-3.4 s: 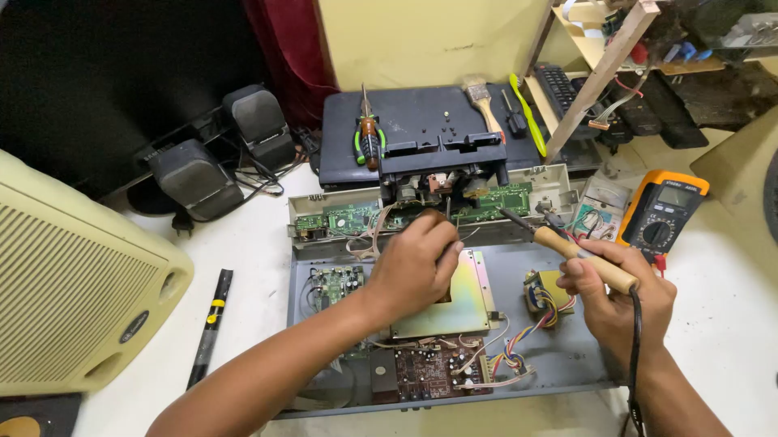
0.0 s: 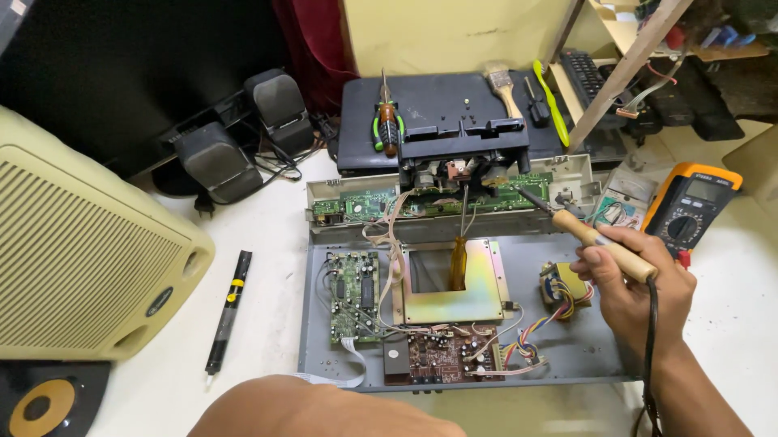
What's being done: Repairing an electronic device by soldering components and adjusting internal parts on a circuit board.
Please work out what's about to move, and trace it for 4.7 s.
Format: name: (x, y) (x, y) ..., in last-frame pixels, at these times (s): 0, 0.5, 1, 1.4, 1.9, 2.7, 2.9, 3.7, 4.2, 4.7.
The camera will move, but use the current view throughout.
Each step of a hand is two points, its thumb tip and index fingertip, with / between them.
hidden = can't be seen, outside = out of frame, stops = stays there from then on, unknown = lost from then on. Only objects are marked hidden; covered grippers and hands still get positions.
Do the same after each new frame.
wooden-handled soldering iron: (588, 234) (586, 237) (579, 223) (579, 223) (577, 225) (576, 226) (575, 225) (574, 226) stops
right hand: (594, 249)/(604, 232) (591, 252)/(599, 235) (590, 233)/(594, 222) (589, 232)/(595, 221) (584, 237)/(589, 223) (583, 240)/(590, 225) (583, 241)/(588, 225) (581, 240)/(588, 225) (582, 241)/(588, 226) (577, 244)/(583, 227)

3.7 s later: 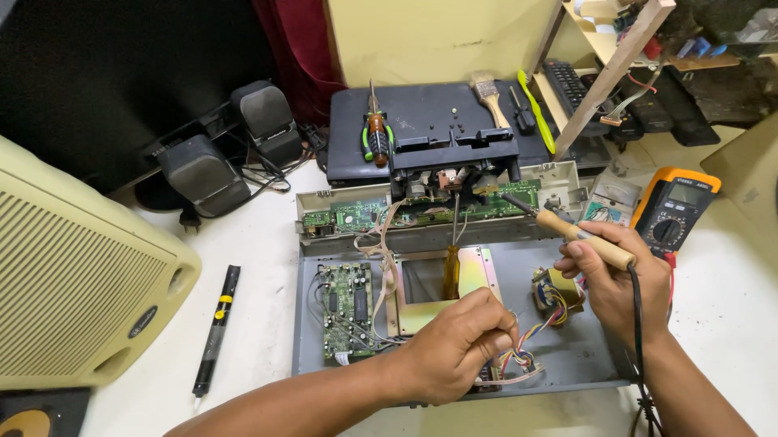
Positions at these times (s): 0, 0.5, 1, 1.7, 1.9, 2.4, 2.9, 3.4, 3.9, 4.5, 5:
small blue spool of solder wire: hidden hidden (475, 360) (482, 350) (478, 344) (469, 328) (463, 321) (460, 312) stops
left hand: (508, 335)/(513, 342) (486, 337)/(492, 345) (496, 313)/(499, 338) (489, 318)/(489, 332) (491, 319)/(497, 325) (488, 321)/(500, 325) (487, 314)/(493, 311) (485, 306)/(487, 310) (486, 299)/(480, 314) (478, 301)/(477, 308) (480, 305)/(480, 305)

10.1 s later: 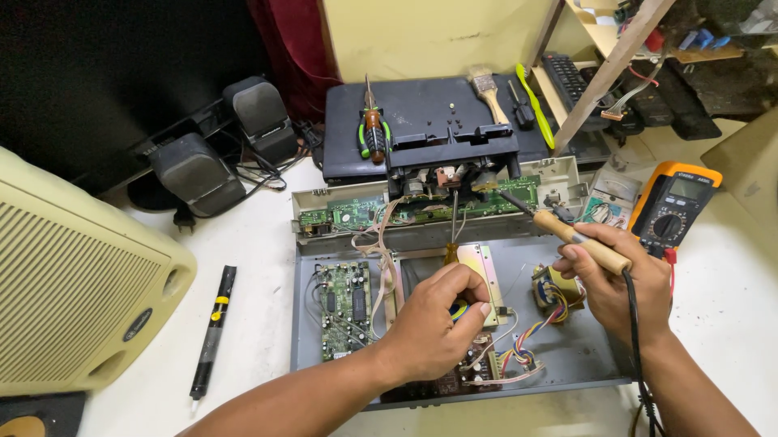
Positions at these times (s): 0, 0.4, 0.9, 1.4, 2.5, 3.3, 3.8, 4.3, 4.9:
wooden-handled soldering iron: (564, 231) (567, 230) (566, 232) (565, 230) (564, 230) (566, 231) (576, 230) (585, 279) (577, 275)
right hand: (572, 246)/(578, 227) (574, 247)/(580, 229) (574, 248)/(579, 230) (574, 246)/(580, 228) (571, 247)/(577, 228) (574, 247)/(580, 229) (585, 246)/(592, 229) (591, 316)/(611, 290) (575, 312)/(596, 282)

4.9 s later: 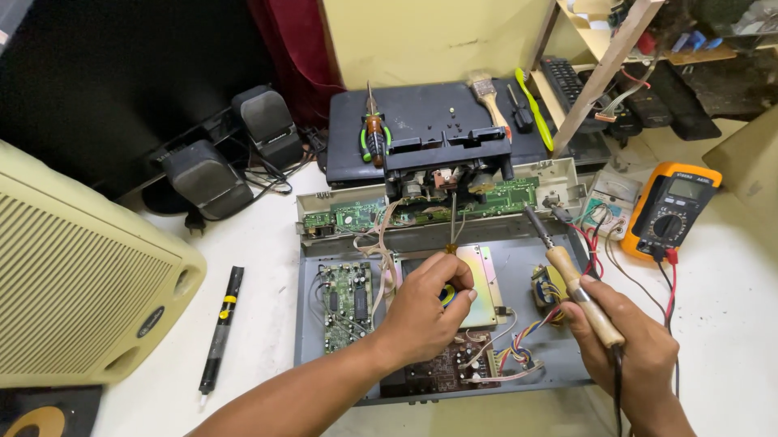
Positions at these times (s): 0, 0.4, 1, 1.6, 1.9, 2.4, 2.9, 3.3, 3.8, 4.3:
wooden-handled soldering iron: (570, 274) (578, 268) (579, 248) (566, 238) (587, 241) (700, 303) (685, 307) (636, 303) (620, 288) (617, 293)
small blue spool of solder wire: (446, 295) hidden hidden hidden hidden hidden hidden (337, 332) hidden hidden
left hand: (467, 292)/(466, 292) (458, 294)/(462, 291) (444, 247)/(460, 240) (463, 236)/(469, 227) (464, 233)/(468, 227) (449, 289)/(451, 282) (419, 319)/(430, 315) (358, 314)/(363, 305) (354, 333)/(357, 326) (354, 343)/(354, 334)
right hand: (568, 311)/(588, 281) (583, 303)/(596, 273) (583, 275)/(598, 247) (571, 259)/(581, 235) (597, 261)/(602, 238) (744, 332)/(731, 305) (731, 349)/(721, 316) (682, 336)/(670, 310) (646, 315)/(647, 292) (647, 316)/(645, 294)

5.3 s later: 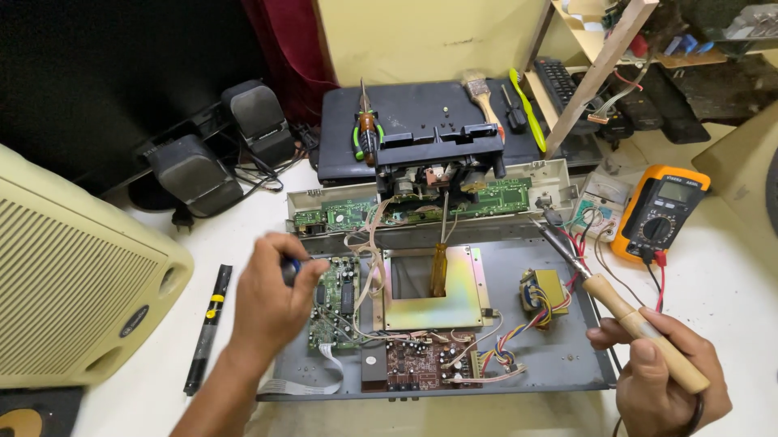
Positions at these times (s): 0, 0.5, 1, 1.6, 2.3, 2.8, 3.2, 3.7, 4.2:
wooden-handled soldering iron: (617, 303) (620, 303) (618, 300) (615, 304) (608, 237) (577, 234) (576, 233) (571, 232) (593, 202)
small blue spool of solder wire: (289, 268) hidden hidden hidden hidden (466, 201) (464, 198) hidden hidden
left hand: (322, 263)/(301, 258) (305, 213)/(287, 205) (301, 213)/(289, 197) (290, 189)/(263, 191) (446, 234)/(456, 234) (473, 230)/(475, 226) (470, 227)/(472, 227) (468, 228)/(470, 223) (462, 229)/(469, 220)
right hand: (641, 339)/(649, 313) (643, 336)/(650, 310) (645, 333)/(650, 309) (636, 331)/(642, 309) (639, 251)/(634, 234) (600, 243)/(592, 234) (597, 243)/(591, 232) (594, 244)/(589, 233) (615, 212)/(615, 203)

